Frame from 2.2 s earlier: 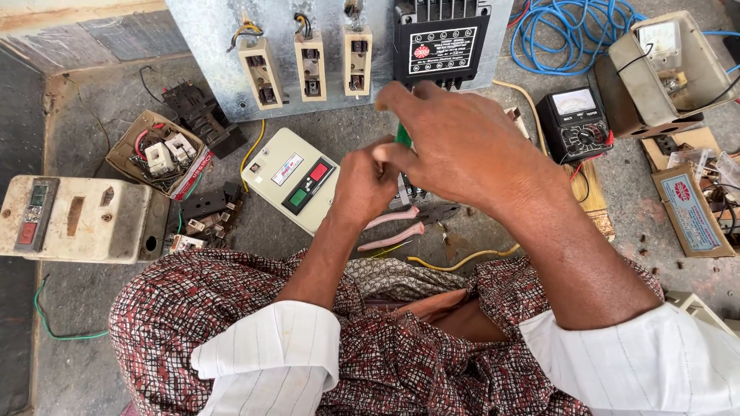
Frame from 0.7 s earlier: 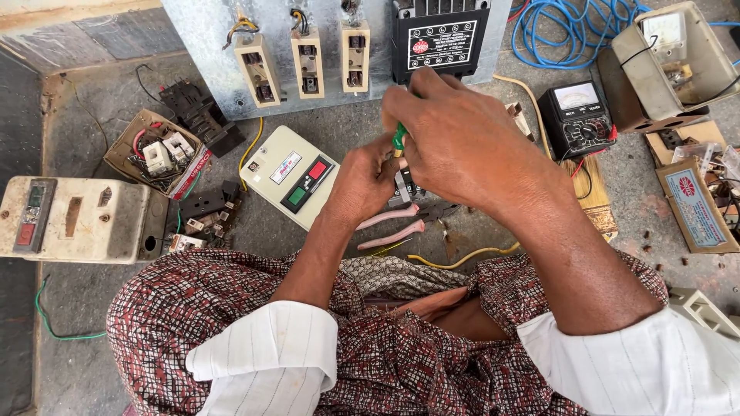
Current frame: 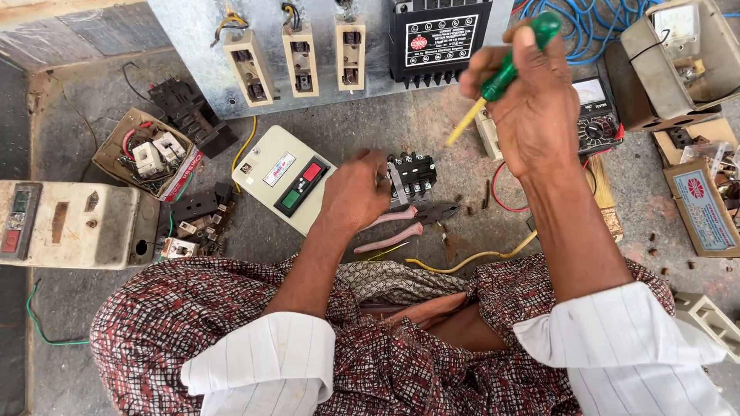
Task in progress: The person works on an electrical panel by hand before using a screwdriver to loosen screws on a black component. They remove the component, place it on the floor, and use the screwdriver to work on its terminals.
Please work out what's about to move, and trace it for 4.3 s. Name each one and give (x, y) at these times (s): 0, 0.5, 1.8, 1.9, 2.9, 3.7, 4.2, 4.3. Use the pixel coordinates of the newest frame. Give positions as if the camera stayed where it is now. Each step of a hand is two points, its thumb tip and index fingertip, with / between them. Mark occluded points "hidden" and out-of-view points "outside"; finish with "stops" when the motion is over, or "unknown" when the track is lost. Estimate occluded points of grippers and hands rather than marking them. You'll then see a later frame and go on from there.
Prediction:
green-handled screwdriver: (488, 95) (442, 160) (438, 161) stops
left hand: (380, 184)/(379, 171) (383, 182)/(384, 167) (403, 188)/(400, 159) stops
right hand: (518, 38)/(512, 46) (427, 169)/(438, 160) (434, 171)/(432, 155) (432, 170)/(434, 155) (433, 171)/(438, 159) stops

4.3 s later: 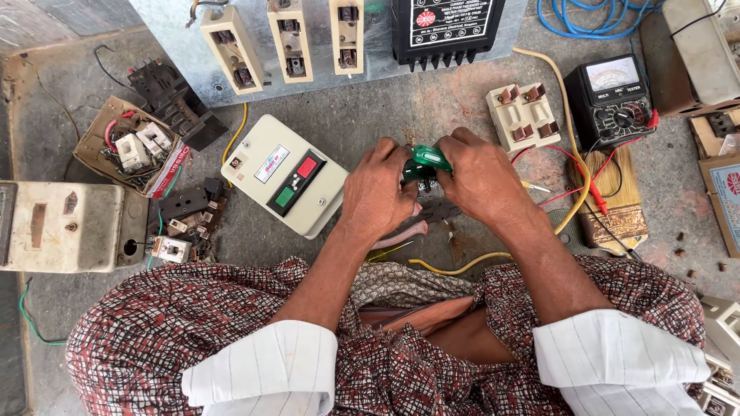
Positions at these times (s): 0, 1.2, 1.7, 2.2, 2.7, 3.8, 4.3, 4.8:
green-handled screwdriver: (442, 161) (443, 159) (448, 156) (465, 125) (438, 143) hidden (439, 150) (439, 150)
black contactor block with metal terminals: (421, 173) (418, 175) (421, 175) (408, 172) (408, 172) (412, 159) (412, 161) (413, 169)
black contactor cover with metal bracket: (415, 169) (412, 169) (417, 166) (356, 131) (366, 142) (355, 151) stops
left hand: (407, 192)/(406, 159) (406, 193)/(408, 158) (410, 189)/(411, 152) (351, 151)/(344, 126) (360, 157)/(356, 134) (408, 201)/(410, 146) (412, 198)/(404, 143) (435, 195)/(397, 154)
right hand: (443, 172)/(447, 159) (438, 169)/(443, 155) (442, 164)/(443, 148) (454, 132)/(460, 97) (438, 151)/(427, 127) (437, 163)/(431, 151) (435, 160)/(430, 143) (429, 161)/(426, 144)

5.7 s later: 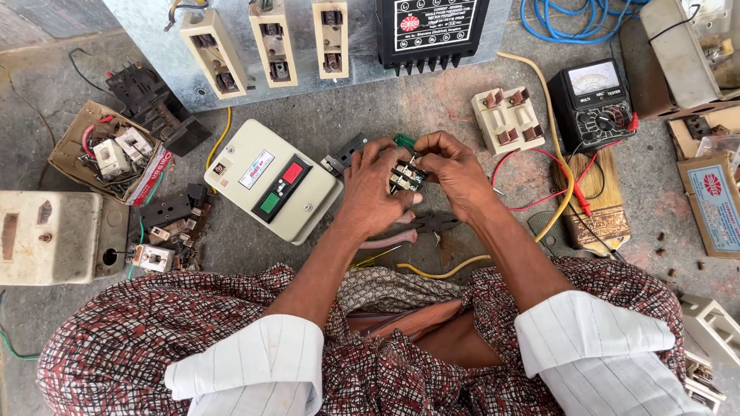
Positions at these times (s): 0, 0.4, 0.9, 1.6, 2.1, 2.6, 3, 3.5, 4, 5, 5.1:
black contactor block with metal terminals: (404, 173) (403, 177) (398, 173) (395, 172) stops
left hand: (419, 205)/(406, 160) (410, 212)/(404, 154) (409, 196)/(393, 149) (398, 196)/(390, 164) (392, 195)/(395, 167) (387, 195)/(393, 162) (383, 195)/(391, 160) (387, 197)/(391, 162) (386, 197)/(393, 160) (374, 189)/(389, 172) (374, 191)/(390, 172)
right hand: (418, 162)/(417, 150) (412, 165)/(414, 151) (405, 158)/(405, 145) (439, 148)/(437, 146) (408, 168)/(417, 162) (404, 168)/(405, 160) (403, 166)/(400, 157) (404, 166)/(404, 160) (407, 162)/(411, 155) (413, 164)/(416, 160) (402, 173)/(414, 169)

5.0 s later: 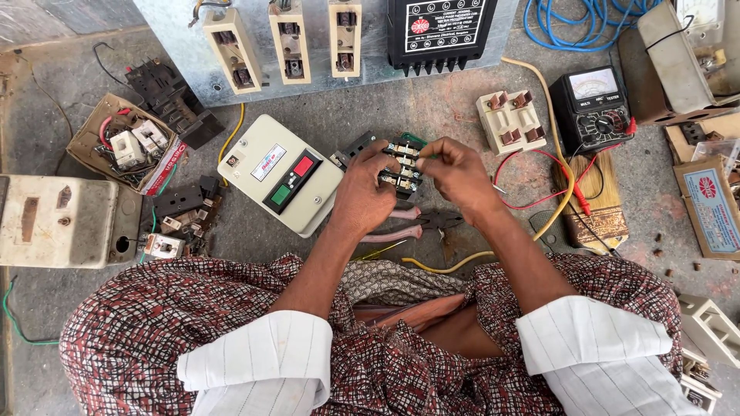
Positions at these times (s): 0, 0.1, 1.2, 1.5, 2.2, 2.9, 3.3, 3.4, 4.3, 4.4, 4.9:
green-handled screwdriver: (431, 151) (431, 151) (431, 151) (431, 151) (431, 151) (431, 151) (451, 158) (451, 159) (507, 122) (502, 125) (500, 132)
left hand: (381, 188)/(395, 171) (380, 189)/(396, 171) (381, 194)/(397, 171) (383, 193)/(392, 157) (414, 209)/(402, 140) (403, 211)/(401, 142) (392, 205)/(400, 140) (394, 206)/(400, 140) (411, 202)/(397, 146) (410, 196)/(393, 150) (408, 196)/(394, 150)
right hand: (420, 164)/(422, 159) (408, 173)/(420, 169) (407, 174)/(408, 167) (437, 156)/(432, 153) (487, 133)/(479, 148) (446, 189)/(432, 178) (460, 172)/(444, 165) (464, 164)/(454, 155) (479, 123)/(478, 133) (473, 126)/(472, 134) (474, 132)/(471, 135)

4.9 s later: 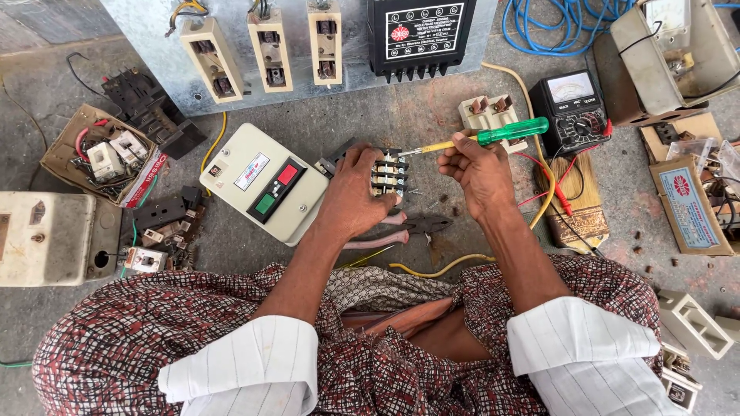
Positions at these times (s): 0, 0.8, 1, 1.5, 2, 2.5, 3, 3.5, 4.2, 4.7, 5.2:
green-handled screwdriver: (478, 139) (475, 144) (475, 145) (478, 143) (481, 142) (519, 137) (482, 143) (474, 139) (478, 142) (479, 141) (484, 140)
left hand: (394, 201)/(379, 155) (396, 201)/(382, 156) (396, 203)/(384, 157) (397, 198)/(382, 154) (388, 172)/(388, 164) (367, 157)/(374, 152) (364, 178)/(373, 164) (367, 174)/(376, 166) (369, 174)/(376, 166) (374, 175)/(382, 172) (378, 177)/(385, 160)
right hand: (457, 136)/(455, 139) (453, 143)/(450, 143) (456, 143)/(453, 146) (461, 140)/(460, 145) (460, 139)/(460, 147) (487, 136)/(481, 142) (453, 143)/(453, 144) (449, 141)/(455, 142) (456, 142)/(453, 149) (455, 142)/(454, 149) (461, 140)/(457, 147)

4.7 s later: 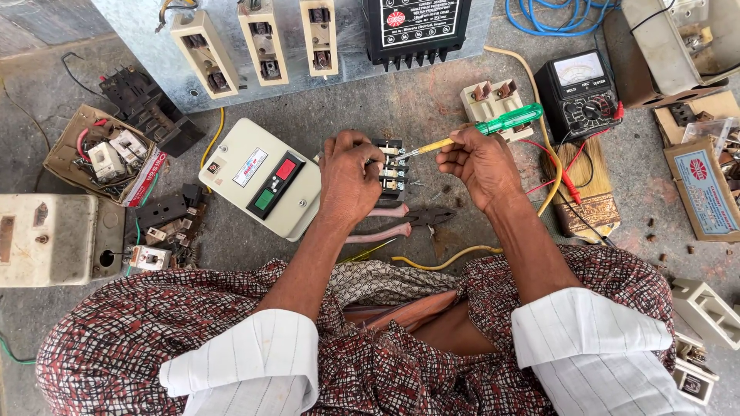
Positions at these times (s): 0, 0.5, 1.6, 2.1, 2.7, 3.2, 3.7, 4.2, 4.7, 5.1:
green-handled screwdriver: (476, 131) (480, 129) (501, 131) (493, 127) (458, 129) (424, 142) (445, 139) (522, 118) (503, 133) (481, 146)
left hand: (373, 168)/(381, 165) (378, 170)/(384, 153) (437, 192)/(431, 191) (354, 173)/(364, 156) (361, 171)/(366, 152) (358, 174)/(369, 151) (360, 172)/(368, 149) (391, 184)/(398, 167) (431, 188)/(427, 185) (391, 207)/(384, 142)
right hand: (456, 132)/(455, 139) (462, 129)/(458, 137) (480, 140)/(482, 142) (472, 128)/(474, 130) (435, 130)/(439, 129) (404, 145)/(415, 152) (422, 140)/(427, 147) (495, 120)/(499, 121) (483, 137)/(482, 142) (466, 158)/(472, 163)

